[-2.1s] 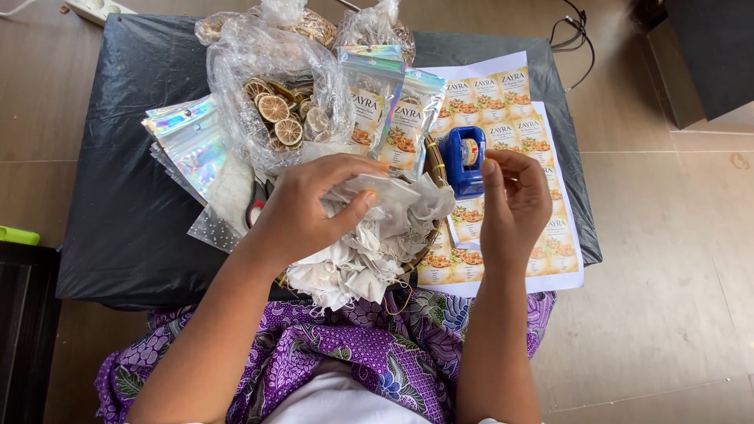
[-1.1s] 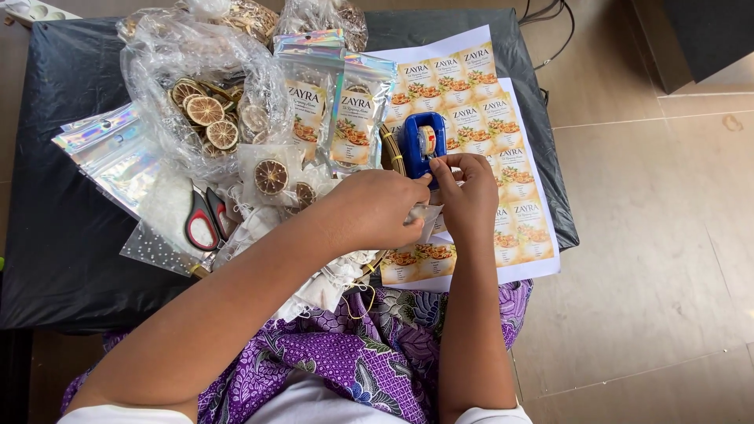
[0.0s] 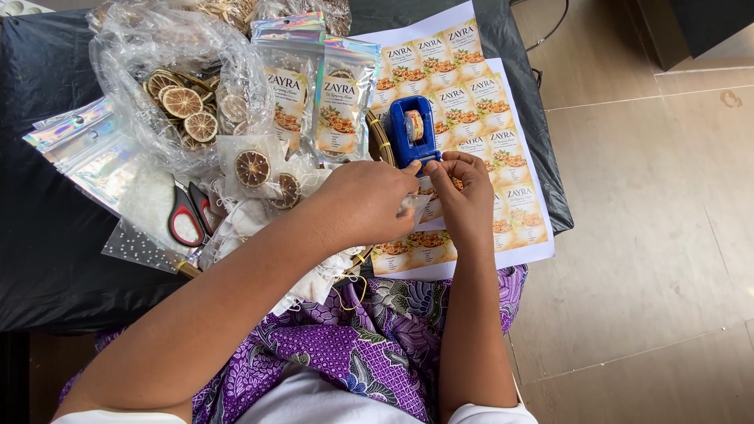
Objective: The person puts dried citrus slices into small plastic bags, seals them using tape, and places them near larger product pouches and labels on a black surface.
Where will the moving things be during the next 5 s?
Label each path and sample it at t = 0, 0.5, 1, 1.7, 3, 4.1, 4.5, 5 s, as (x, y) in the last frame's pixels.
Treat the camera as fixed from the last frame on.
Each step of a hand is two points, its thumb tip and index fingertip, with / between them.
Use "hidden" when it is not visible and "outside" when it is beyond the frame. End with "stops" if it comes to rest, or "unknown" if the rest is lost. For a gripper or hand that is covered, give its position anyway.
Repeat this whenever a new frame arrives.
small dotted plastic bag with a dried citrus slice: (416, 207) (417, 209) (418, 209) (299, 146) (274, 154) (277, 157) (279, 160) (279, 163)
left hand: (401, 206)/(403, 188) (399, 210)/(403, 191) (403, 212)/(407, 193) (286, 154)/(294, 146) (265, 169)/(270, 139) (268, 173)/(268, 146) (278, 174)/(272, 144) (277, 179)/(272, 151)
right hand: (431, 159)/(429, 177) (428, 161)/(429, 178) (427, 166)/(427, 178) (417, 173)/(420, 170) (273, 178)/(311, 111) (273, 180)/(306, 116) (278, 174)/(302, 121) (278, 174)/(301, 124)

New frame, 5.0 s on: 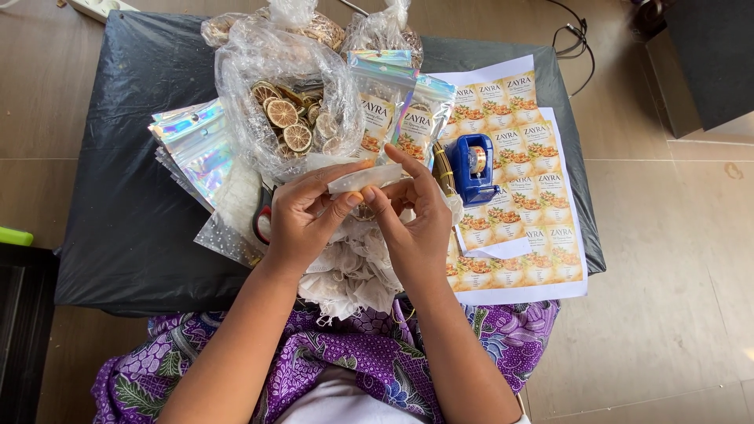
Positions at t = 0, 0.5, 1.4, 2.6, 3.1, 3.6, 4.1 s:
small dotted plastic bag with a dried citrus slice: (365, 179) (359, 178) (367, 193) (375, 176) (379, 198) (379, 202) (379, 205)
left hand: (361, 193)/(359, 167) (351, 188)/(353, 170) (356, 198)/(359, 170) (371, 224)/(363, 182) (362, 204)/(354, 187) (368, 211)/(364, 197) (369, 211)/(364, 197)
right hand: (364, 188)/(390, 147) (360, 194)/(383, 159) (383, 184)/(380, 183) (378, 219)/(387, 182) (388, 210)/(419, 176) (382, 212)/(396, 213) (400, 208)/(395, 212)

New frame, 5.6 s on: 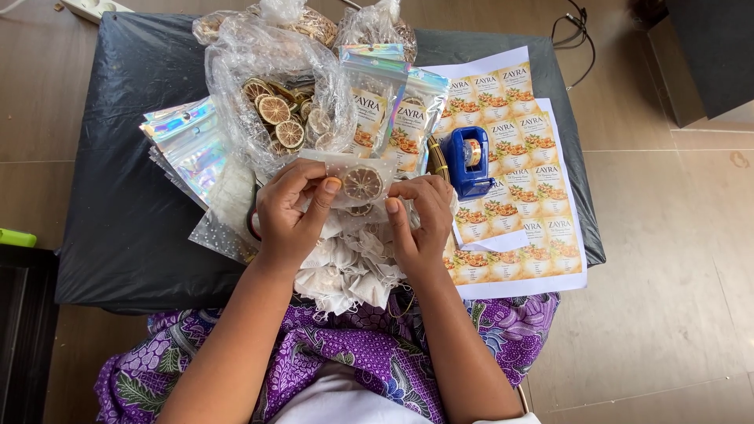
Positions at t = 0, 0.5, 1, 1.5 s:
left hand: (330, 179)/(333, 178) (354, 194)/(336, 174) (359, 200)/(341, 177) (356, 200)/(344, 178)

